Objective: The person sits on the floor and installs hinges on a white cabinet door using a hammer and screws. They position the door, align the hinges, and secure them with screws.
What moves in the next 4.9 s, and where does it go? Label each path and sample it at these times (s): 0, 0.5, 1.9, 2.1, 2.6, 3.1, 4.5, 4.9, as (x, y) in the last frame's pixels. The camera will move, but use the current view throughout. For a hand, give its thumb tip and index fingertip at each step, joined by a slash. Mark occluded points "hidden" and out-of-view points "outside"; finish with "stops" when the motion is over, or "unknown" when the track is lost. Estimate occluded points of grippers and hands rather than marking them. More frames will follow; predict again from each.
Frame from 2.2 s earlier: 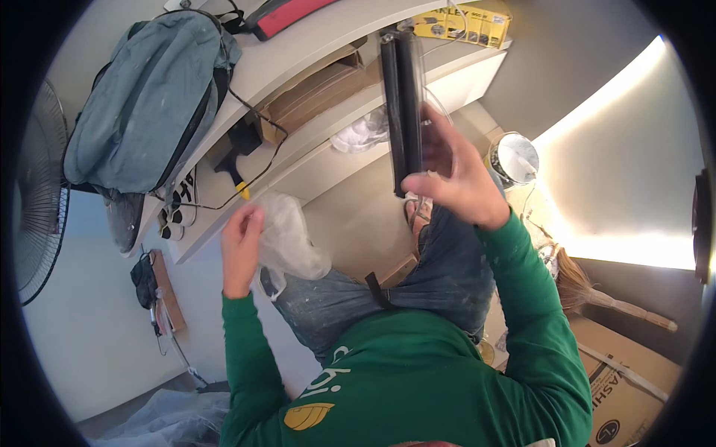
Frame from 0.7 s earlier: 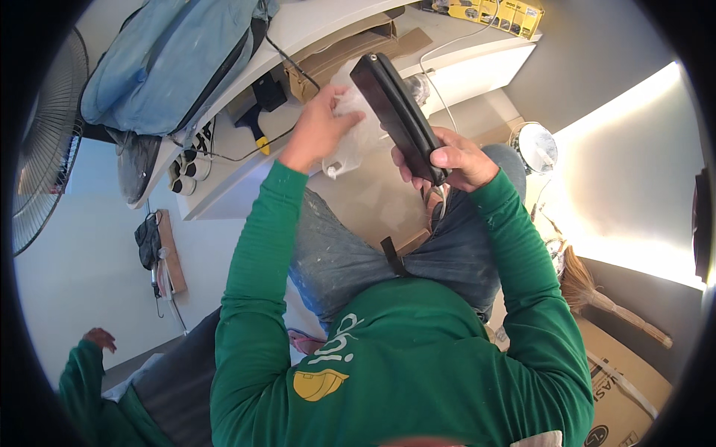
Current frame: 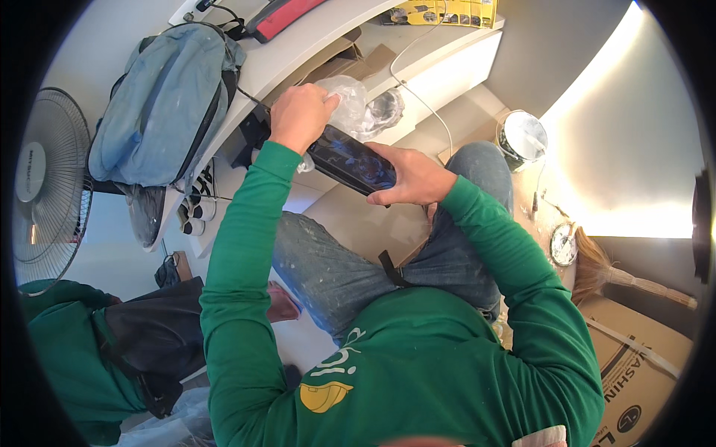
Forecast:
black smartphone stacked with a power bank: (349, 160) (347, 168) (365, 123) (368, 123) (361, 124) (346, 126) (338, 115) (341, 104)
translucent plastic bag: (339, 108) (346, 116) (350, 75) (355, 75) (337, 98) (325, 111) (338, 125) (344, 119)
white charging cable: (423, 103) (422, 105) (439, 93) (441, 95) (436, 96) (430, 98) (426, 104) (428, 98)
left hand: (335, 101)/(321, 104) (336, 100)/(327, 90) (347, 73)/(334, 60) (348, 86)/(333, 64) (319, 136)/(290, 131) (337, 137)/(326, 123) (315, 131)/(303, 123) (319, 136)/(309, 120)
right hand: (375, 200)/(368, 149) (376, 204)/(364, 156) (376, 163)/(393, 109) (376, 163)/(394, 110) (371, 164)/(392, 113) (351, 161)/(366, 132) (338, 142)/(357, 98) (352, 138)/(367, 92)

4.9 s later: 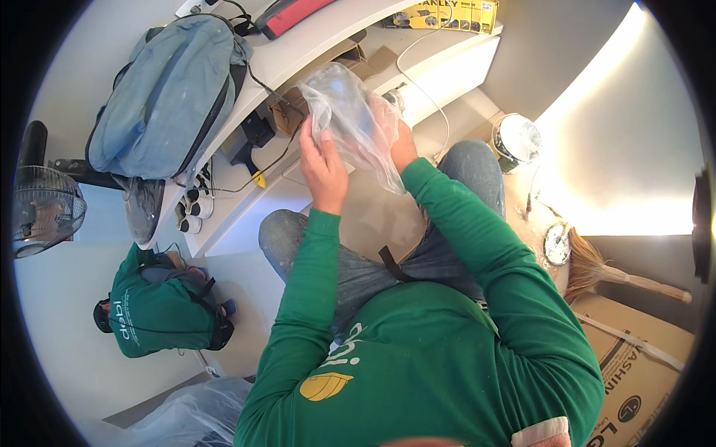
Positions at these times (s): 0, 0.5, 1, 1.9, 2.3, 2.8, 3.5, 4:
black smartphone stacked with a power bank: (345, 103) (345, 106) (334, 118) (337, 143) (336, 147) (335, 146) (331, 149) (335, 144)
translucent plastic bag: (348, 117) (353, 118) (339, 124) (342, 138) (348, 140) (345, 141) (337, 159) (337, 151)
white charging cable: (430, 99) (432, 100) (444, 102) (447, 113) (432, 100) (443, 114) (448, 119) (451, 119)
left hand: (324, 134)/(313, 117) (335, 129)/(351, 120) (312, 127)/(337, 113) (309, 136)/(332, 122) (324, 139)/(337, 129) (314, 140)/(329, 125) (320, 138)/(337, 133) (306, 136)/(332, 124)
right hand: (354, 137)/(370, 92) (361, 135)/(375, 97) (377, 210)/(375, 168) (386, 113)/(387, 102) (402, 100)/(395, 103) (383, 134)/(378, 126) (364, 222)/(364, 211) (372, 164)/(366, 160)

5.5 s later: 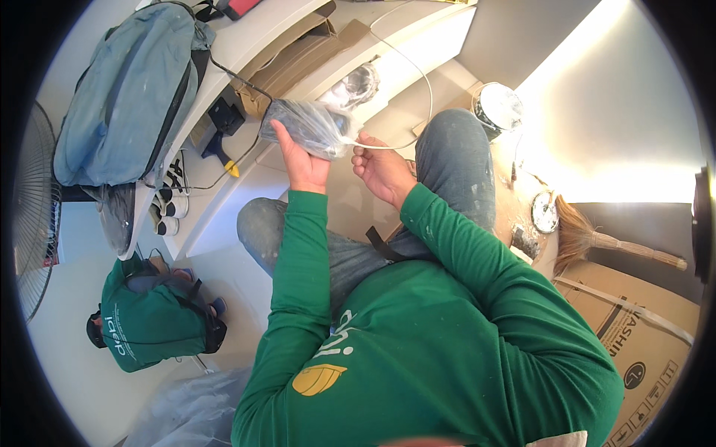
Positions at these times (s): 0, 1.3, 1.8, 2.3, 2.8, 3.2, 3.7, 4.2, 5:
black smartphone stacked with a power bank: (305, 129) (286, 65) (277, 71) (276, 71) (286, 63) (279, 65) (276, 62) (276, 62) hidden
translucent plastic bag: (308, 127) (287, 64) (277, 70) (276, 71) (286, 60) (280, 64) (272, 61) stops
white charging cable: (430, 101) (415, 80) (409, 80) (406, 80) (372, 73) (356, 65) (375, 52) (396, 51) hidden
left hand: (270, 121)/(302, 103) (259, 65)/(278, 61) (256, 84)/(259, 93) (244, 85)/(251, 85) (280, 59)/(287, 62) (281, 54)/(286, 57) (325, 114)/(325, 104) (332, 181)/(319, 165) (241, 299)/(239, 291)
right hand: (363, 136)/(360, 143) (312, 44)/(308, 49) (298, 42)/(289, 39) (300, 46)/(293, 47) (371, 68)/(374, 65) (362, 65)/(361, 63) (363, 50)/(361, 45) (356, 107)/(351, 92) (370, 81)/(355, 74)

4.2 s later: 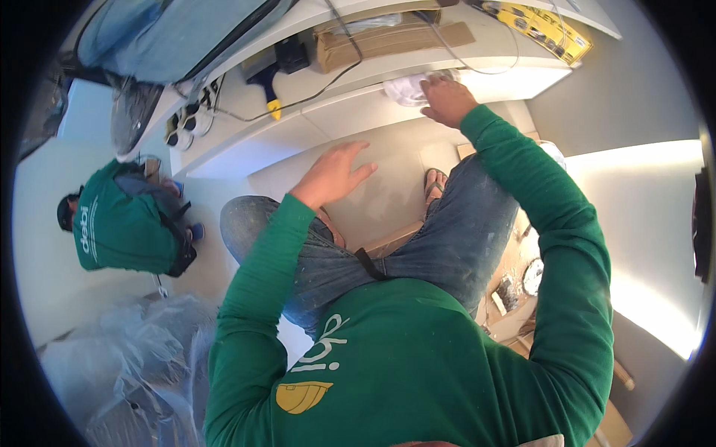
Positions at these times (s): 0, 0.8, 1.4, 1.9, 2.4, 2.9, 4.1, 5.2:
left hand: (371, 166)/(363, 143) (227, 241)/(227, 230) (376, 351)/(393, 344) (396, 361)/(411, 351) (385, 357)/(397, 345) (388, 370)/(406, 358) outside/(393, 445) outside
right hand: (423, 104)/(425, 88) (445, 86)/(434, 71) (463, 60)/(448, 41) (469, 60)/(458, 46) (441, 67)/(433, 57) (302, 204)/(298, 202) (161, 392)/(176, 374) (542, 228)/(541, 223)

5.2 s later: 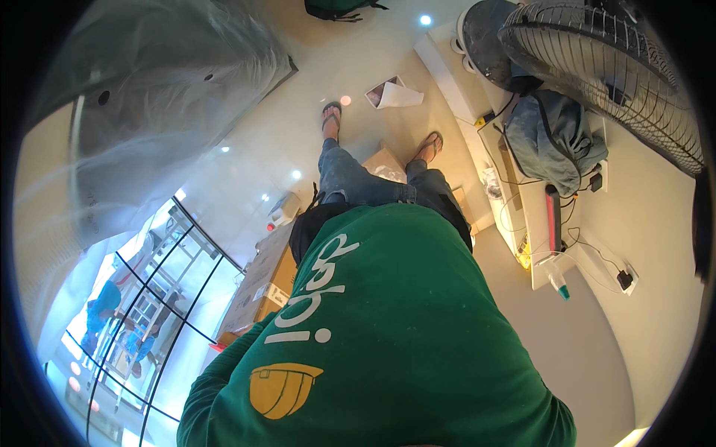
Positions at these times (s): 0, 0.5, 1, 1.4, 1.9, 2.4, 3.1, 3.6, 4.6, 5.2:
printed paper sheet: (393, 94) (393, 94) (397, 92) (396, 105) (361, 80) (350, 171) (365, 163) (371, 161) (351, 185) hidden
small wooden stool: (386, 167) (386, 167) (386, 167) (370, 174) (358, 146) (355, 149) (355, 149) (378, 152) (355, 170) (369, 128)
left hand: (305, 291)/(299, 296) (274, 238)/(262, 238) (383, 97)/(378, 96) (393, 108)/(385, 103) (363, 98)/(361, 92) (345, 184)/(355, 179) (360, 146)/(356, 131) (353, 149)/(346, 146) (342, 174)/(349, 167) (409, 132)/(415, 119)
right hand: (461, 251)/(459, 250) (459, 251)/(458, 249) (394, 171)/(398, 162) (373, 173)/(374, 169) (352, 128)/(351, 126) (381, 177)/(386, 179) (383, 161)/(384, 163) (394, 153)/(397, 153) (376, 186)/(372, 175) (417, 113)/(421, 104)

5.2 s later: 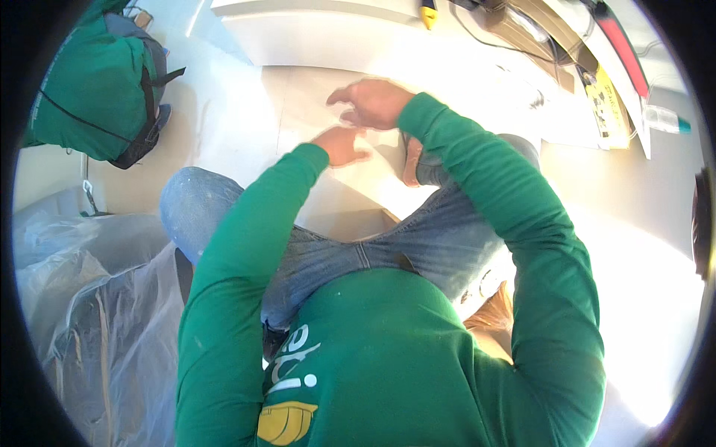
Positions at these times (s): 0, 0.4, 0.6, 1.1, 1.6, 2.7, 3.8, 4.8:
scraper with black and yellow handle: (428, 9) (428, 9) outside outside (371, 55) hidden (320, 22) (513, 133)
white cabinet door: (319, 40) (315, 41) (318, 41) (288, 90) (230, 91) (227, 67) (205, 76) (295, 90)
left hand: (367, 157)/(356, 134) (386, 70)/(398, 36) (402, 76)/(406, 38) (332, 170)/(338, 146) (304, 186)/(294, 152) (240, 147)/(237, 102) (233, 163)/(230, 105) (320, 163)/(309, 145)
right hand: (343, 120)/(334, 104) (408, 42)/(410, 10) (414, 33)/(406, 5) outside (399, 91)/(387, 67) (345, 18)/(355, 15) (322, 32)/(321, 26) (491, 118)/(490, 118)

